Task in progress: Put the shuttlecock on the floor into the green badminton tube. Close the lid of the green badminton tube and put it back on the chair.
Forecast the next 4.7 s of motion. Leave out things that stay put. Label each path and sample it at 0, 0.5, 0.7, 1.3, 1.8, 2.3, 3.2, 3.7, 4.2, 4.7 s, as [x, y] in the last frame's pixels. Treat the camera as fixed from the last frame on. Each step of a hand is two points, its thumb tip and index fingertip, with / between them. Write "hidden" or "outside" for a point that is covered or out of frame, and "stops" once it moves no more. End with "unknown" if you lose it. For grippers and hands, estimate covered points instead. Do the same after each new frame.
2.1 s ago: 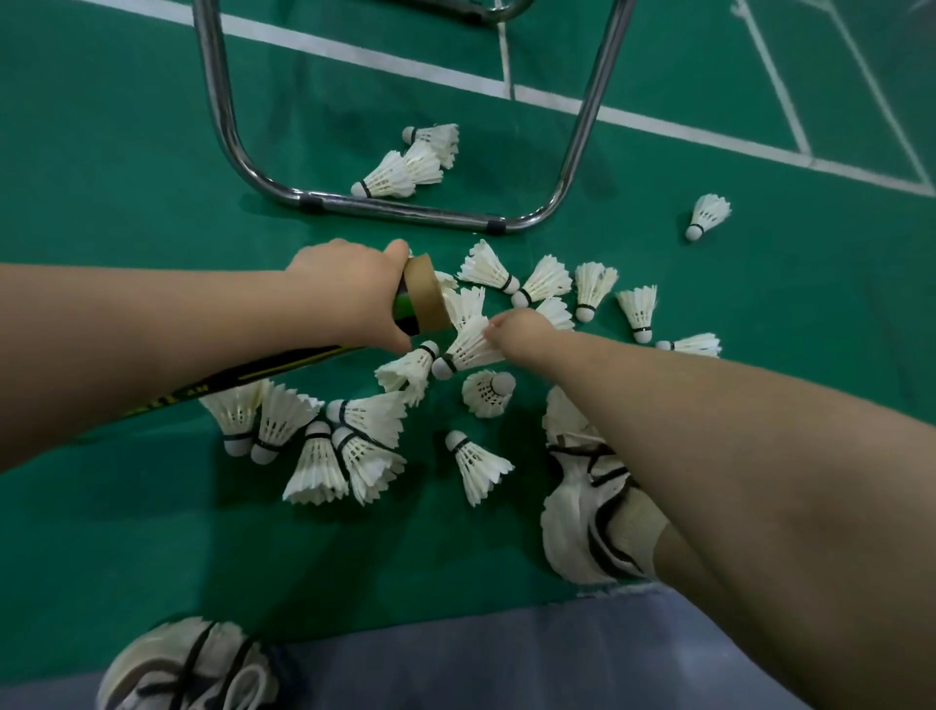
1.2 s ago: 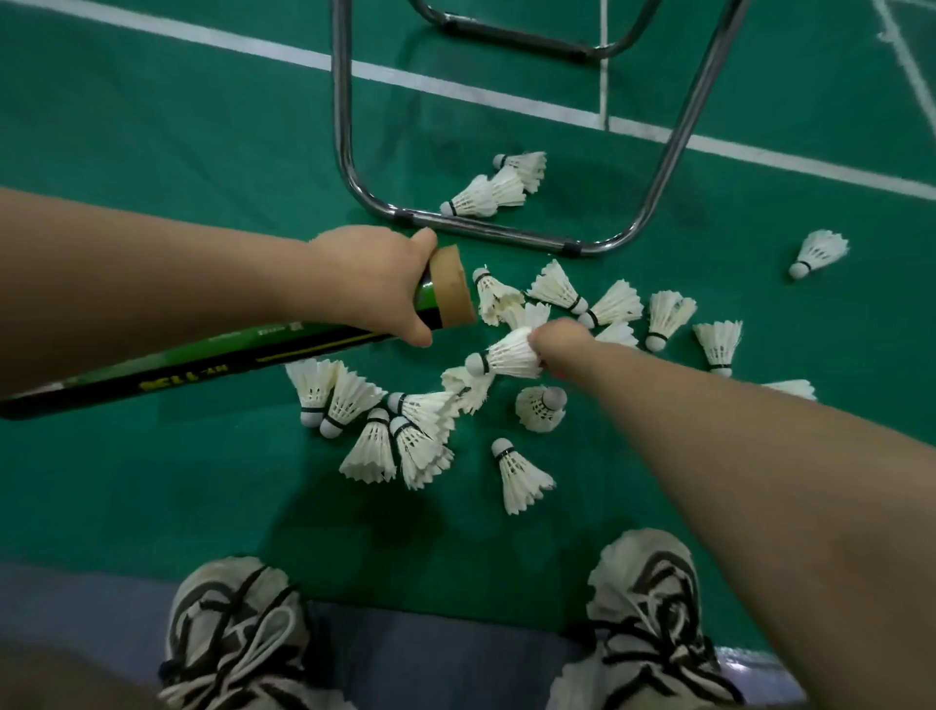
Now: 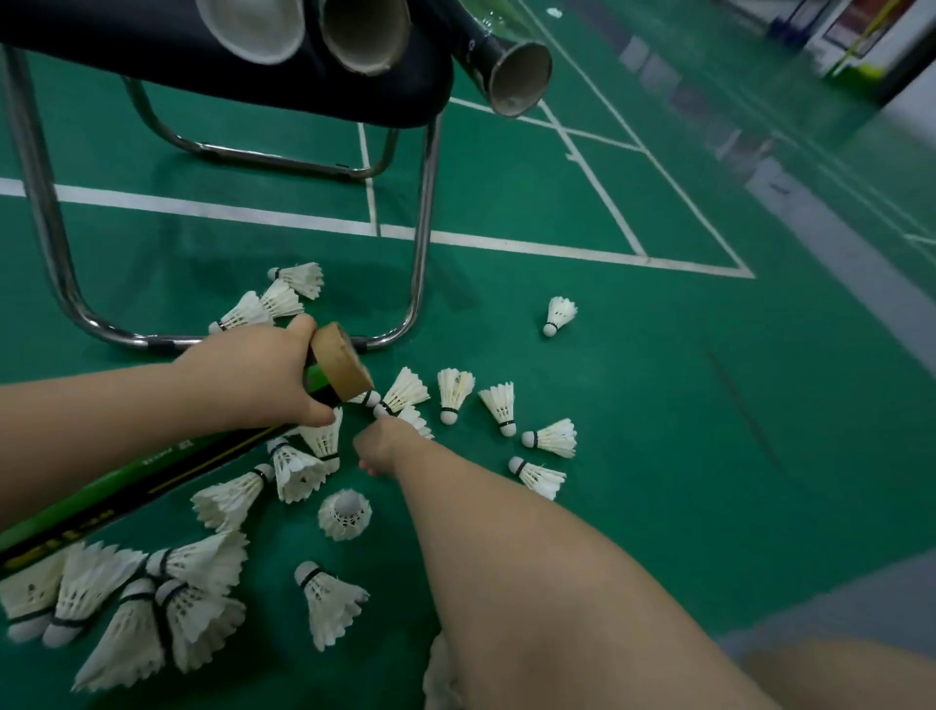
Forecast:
green tube with brown rim: [183, 457] [26, 464] [1, 414] outside outside outside outside outside outside outside
white tube lid: hidden outside outside outside outside outside outside [54, 29] [90, 130] [79, 119]
left hand: [339, 412]/[307, 351] [294, 343]/[239, 270] [259, 246]/[171, 173] outside outside [67, 20]/outside [110, 135]/outside [153, 174]/[27, 21] [153, 230]/[34, 79] [151, 231]/[24, 75]

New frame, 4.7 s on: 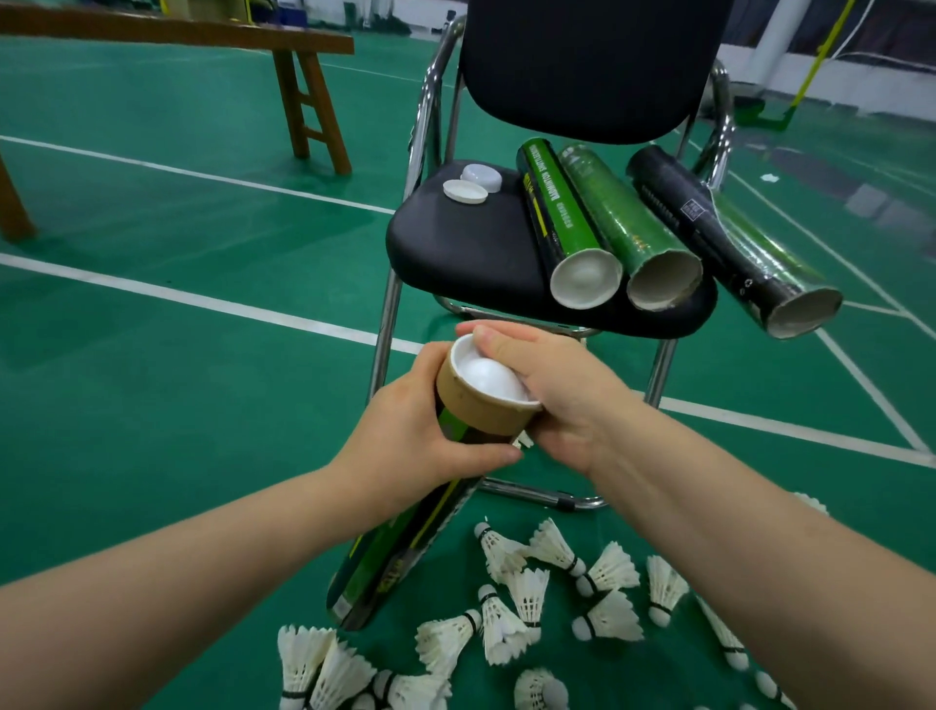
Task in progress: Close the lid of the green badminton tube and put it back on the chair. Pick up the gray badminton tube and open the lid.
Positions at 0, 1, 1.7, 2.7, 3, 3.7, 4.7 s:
green tube with brown rim: [427, 490] [458, 328] [573, 115] [605, 216] [616, 220] stops
white tube lid: [493, 373] [538, 229] [627, 195] [628, 290] [645, 286] stops
gray and green tube: [629, 227] [629, 227] hidden [672, 206] [672, 222] [768, 160] [502, 348]
left hand: [519, 453]/[489, 362] [547, 348]/[522, 215] [603, 196]/[624, 58] [560, 250]/[574, 209] [585, 285]/[580, 202] [698, 309]/[708, 153] [506, 462]/[491, 320]
right hand: [468, 331]/[451, 331] [494, 246]/[501, 211] [594, 207]/[649, 109] [646, 288]/[640, 224] [686, 309]/[720, 239] [809, 291]/[853, 199] [574, 382]/[618, 251]

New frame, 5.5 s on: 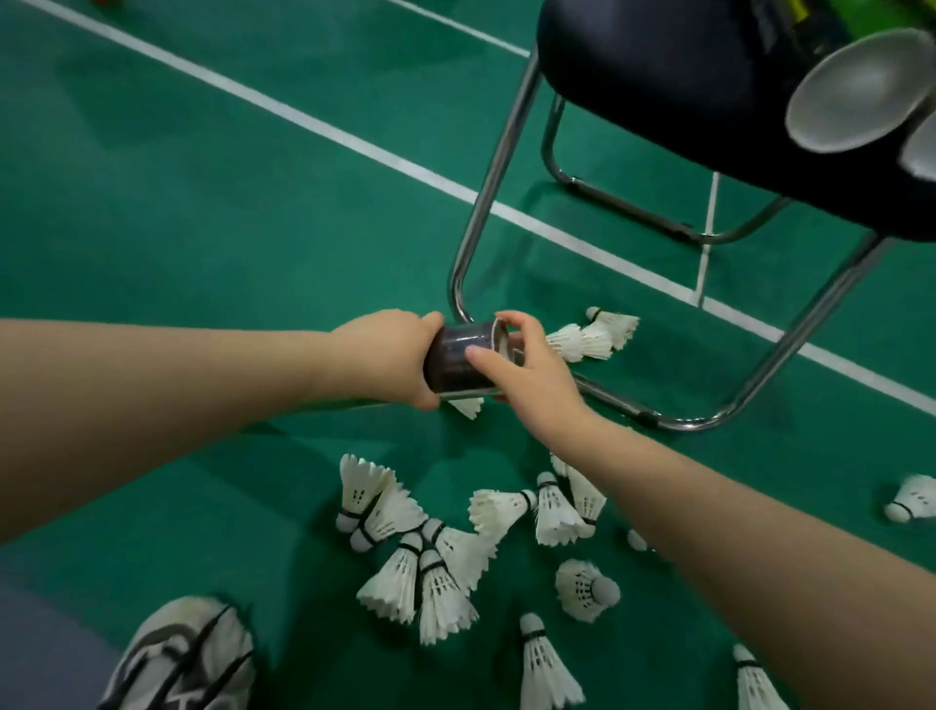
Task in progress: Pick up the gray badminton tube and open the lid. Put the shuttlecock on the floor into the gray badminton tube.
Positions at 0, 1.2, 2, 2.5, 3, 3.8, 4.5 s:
gray and green tube: [388, 366] [238, 365] [306, 357] [394, 331] [380, 339] [367, 341] [404, 330]
white shuttlecock: [467, 405] [433, 329] hidden hidden hidden hidden hidden
white shuttlecock: [565, 344] [565, 344] [565, 344] [552, 342] [554, 348] [499, 317] hidden
left hand: [438, 397]/[432, 347] [346, 386]/[336, 334] [408, 404]/[410, 340] [461, 352]/[441, 305] [471, 361]/[458, 314] [451, 360]/[427, 303] [493, 348]/[472, 298]
right hand: [465, 346]/[489, 313] [454, 326]/[446, 319] [424, 426]/[406, 401] [573, 323]/[562, 329] [568, 342]/[564, 347] [530, 318]/[506, 308] [537, 286]/[531, 297]

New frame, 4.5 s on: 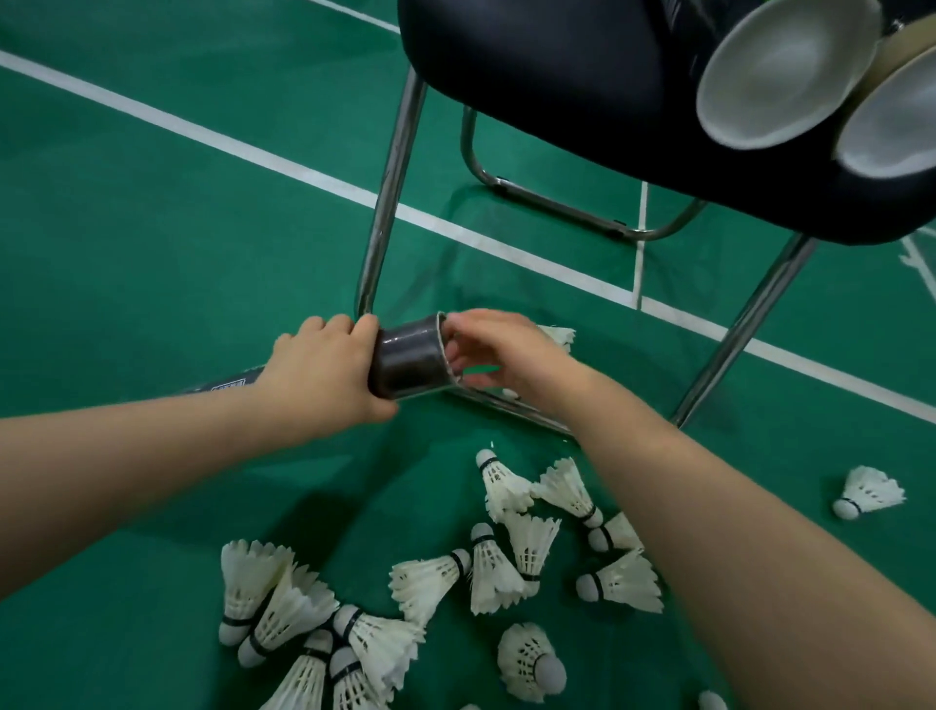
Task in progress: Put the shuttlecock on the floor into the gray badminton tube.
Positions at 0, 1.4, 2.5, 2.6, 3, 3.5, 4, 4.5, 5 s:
gray and green tube: [285, 388] [314, 393] [325, 387] [326, 388] [337, 399] [318, 398] [312, 480] [328, 515] [286, 463]
white shuttlecock: [557, 338] [557, 338] [557, 338] [557, 338] [543, 331] [536, 321] [505, 395] hidden hidden
left hand: [402, 398]/[373, 337] [421, 409]/[391, 348] [431, 402]/[396, 347] [432, 403]/[398, 346] [436, 418]/[410, 355] [425, 416]/[393, 350] [465, 488]/[426, 404] [495, 572]/[466, 437] [409, 487]/[378, 398]
right hand: [444, 322]/[437, 335] [441, 332]/[423, 346] [556, 353]/[552, 342] [544, 347]/[544, 335] [533, 342]/[549, 342] [572, 305]/[548, 321] [544, 434]/[513, 435] [460, 581]/[438, 529] [522, 490]/[519, 487]

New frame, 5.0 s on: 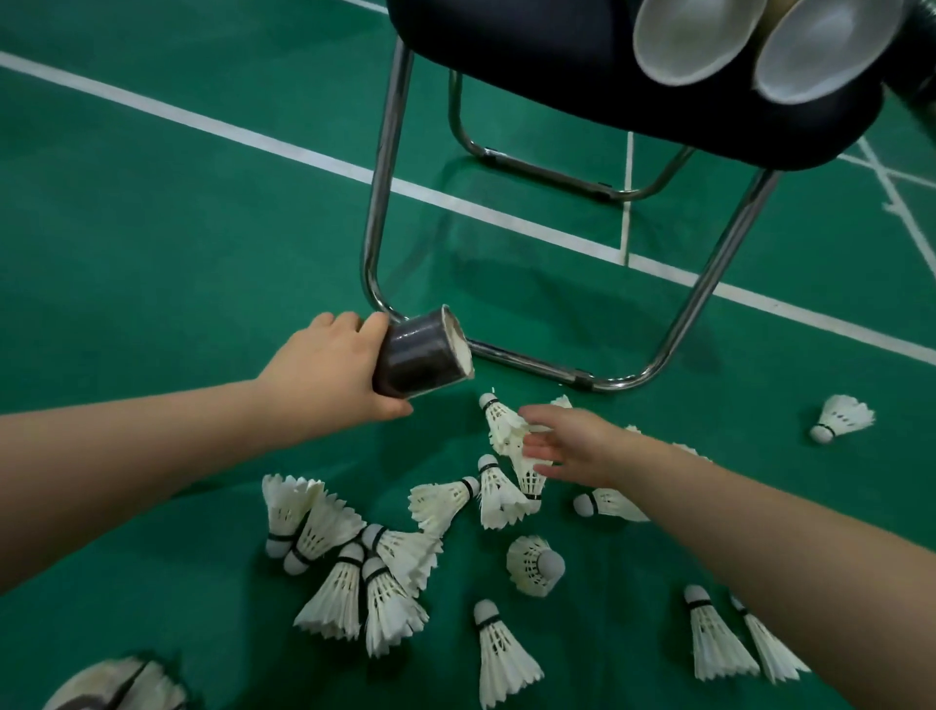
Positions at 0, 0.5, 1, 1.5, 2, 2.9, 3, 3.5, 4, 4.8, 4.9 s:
gray and green tube: [314, 388] [334, 377] [335, 379] [361, 385] [378, 371] [382, 371] [382, 374] [379, 374] [384, 390] [444, 422] [443, 429]
white shuttlecock: [503, 422] [513, 376] [491, 344] [521, 352] hidden hidden hidden hidden hidden hidden hidden
white shuttlecock: [560, 403] [560, 403] [560, 403] [560, 403] [560, 403] [597, 339] [587, 334] [528, 340] hidden hidden hidden
white shuttlecock: [529, 473] [529, 473] [529, 473] [529, 473] [529, 473] [529, 473] [529, 473] [529, 473] [529, 473] [571, 490] [563, 494]
left hand: [419, 405]/[387, 335] [432, 394]/[402, 324] [436, 401]/[406, 326] [481, 419]/[461, 328] [472, 400]/[443, 326] [479, 398]/[450, 326] [479, 401]/[452, 327] [477, 402]/[450, 327] [500, 426]/[480, 344] [540, 461]/[522, 389] [539, 466]/[517, 400]
right hand: [518, 415]/[516, 417] [541, 368]/[525, 367] [537, 365]/[511, 359] [497, 433]/[494, 418] [591, 369]/[577, 354] [622, 318]/[612, 339] [619, 314]/[599, 331] [540, 364]/[513, 335] [491, 420]/[467, 398] [570, 467]/[584, 459] [569, 485]/[577, 472]

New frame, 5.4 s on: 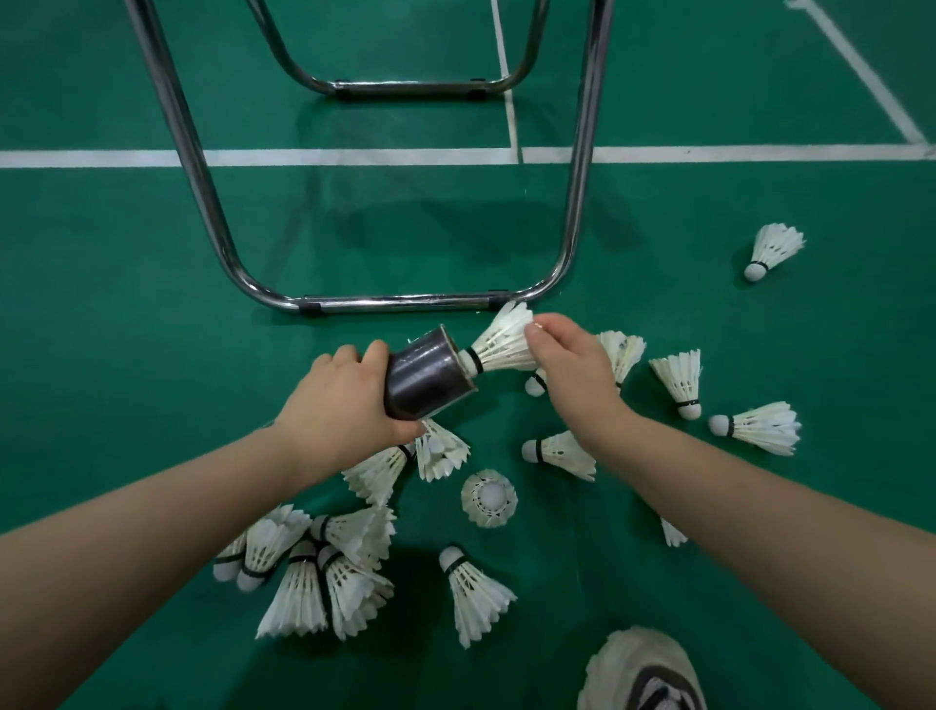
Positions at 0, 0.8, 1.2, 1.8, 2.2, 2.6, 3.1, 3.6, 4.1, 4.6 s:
gray and green tube: [322, 429] [349, 419] [339, 439] [343, 429] [362, 424] [376, 424] [395, 430] [383, 444] [385, 441] [384, 452]
white shuttlecock: [538, 382] [538, 382] [538, 382] [566, 297] [547, 345] hidden hidden hidden hidden hidden
white shuttlecock: [622, 356] [622, 356] [622, 356] [622, 356] [622, 356] [622, 356] [622, 356] [615, 373] [575, 353] hidden
left hand: [430, 419]/[398, 361] [491, 414]/[465, 347] [488, 436]/[462, 369] [480, 423]/[449, 359] [491, 420]/[458, 358] [508, 431]/[477, 363] [523, 434]/[487, 371] [504, 446]/[467, 390] [506, 443]/[470, 383] [514, 461]/[478, 394]
right hand: [530, 323]/[513, 341] [511, 337]/[501, 357] [575, 365]/[585, 336] [595, 294]/[581, 299] [554, 327]/[541, 348] [540, 408]/[505, 396] [569, 321]/[562, 358] [615, 361]/[623, 342] [599, 318]/[590, 355] [548, 441]/[499, 423]

